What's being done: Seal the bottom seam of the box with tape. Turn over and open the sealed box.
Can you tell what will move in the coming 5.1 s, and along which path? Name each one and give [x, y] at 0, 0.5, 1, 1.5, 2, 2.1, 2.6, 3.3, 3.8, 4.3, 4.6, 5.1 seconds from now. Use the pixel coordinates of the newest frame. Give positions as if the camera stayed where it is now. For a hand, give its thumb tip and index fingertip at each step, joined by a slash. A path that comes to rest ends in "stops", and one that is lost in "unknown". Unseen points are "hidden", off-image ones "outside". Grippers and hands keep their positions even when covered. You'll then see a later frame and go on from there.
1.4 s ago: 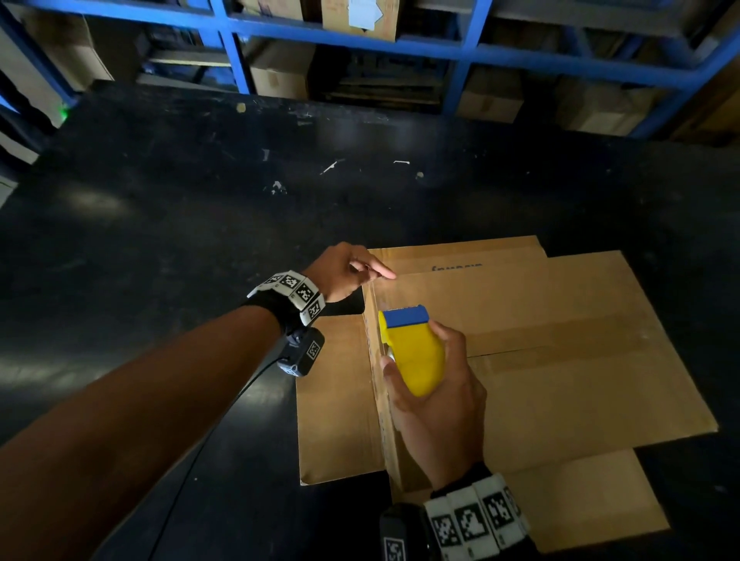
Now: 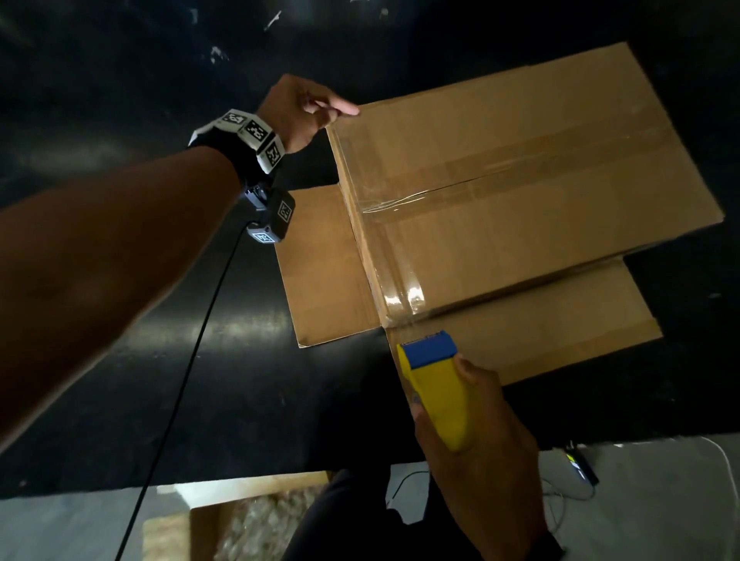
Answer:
brown cardboard box: [497, 202] [497, 202] [497, 202] [497, 202] [497, 202] [497, 202] [497, 202] [467, 212] [470, 202] outside outside [513, 43]
yellow and blue tape dispenser: [439, 393] [431, 388] [468, 381] [596, 359] [689, 343] [690, 342] [732, 328] [732, 328] hidden hidden hidden hidden
left hand: [334, 115]/[354, 110] [371, 186]/[388, 167] [404, 313]/[435, 279] [453, 291]/[453, 232] [641, 292]/[684, 233] [636, 296]/[684, 236] [633, 260]/[632, 198] [385, 130]/[331, 72] [408, 131]/[350, 69] outside [397, 69]/outside [387, 77]/outside
right hand: [413, 413]/[456, 360] [415, 375]/[442, 351] [447, 367]/[471, 340] [581, 368]/[607, 342] [682, 355]/[681, 348] [686, 358]/[681, 352] [720, 308]/outside [540, 123]/[579, 47] [543, 107]/[583, 47] outside [650, 40]/outside [644, 69]/outside

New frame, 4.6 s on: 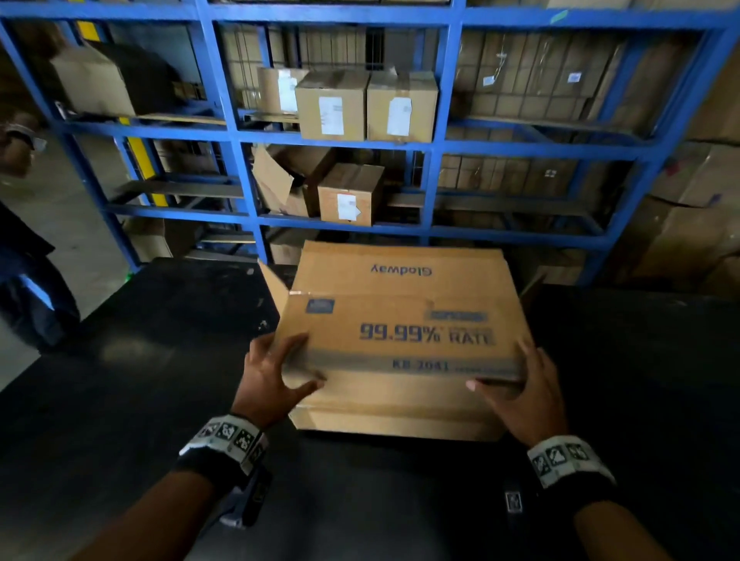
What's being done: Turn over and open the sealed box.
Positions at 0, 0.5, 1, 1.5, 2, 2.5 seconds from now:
brown cardboard box: [402, 341] [399, 376] [399, 367] [401, 336] [394, 389] [392, 417]
left hand: [324, 386]/[307, 341] [324, 386]/[294, 335] [336, 341]/[310, 298] [328, 342]/[300, 271] [280, 434]/[275, 423] [247, 511]/[251, 461]
right hand: [469, 390]/[519, 340] [475, 402]/[517, 361] [480, 355]/[503, 311] [480, 357]/[505, 295] [519, 461]/[518, 441] [533, 539]/[530, 479]

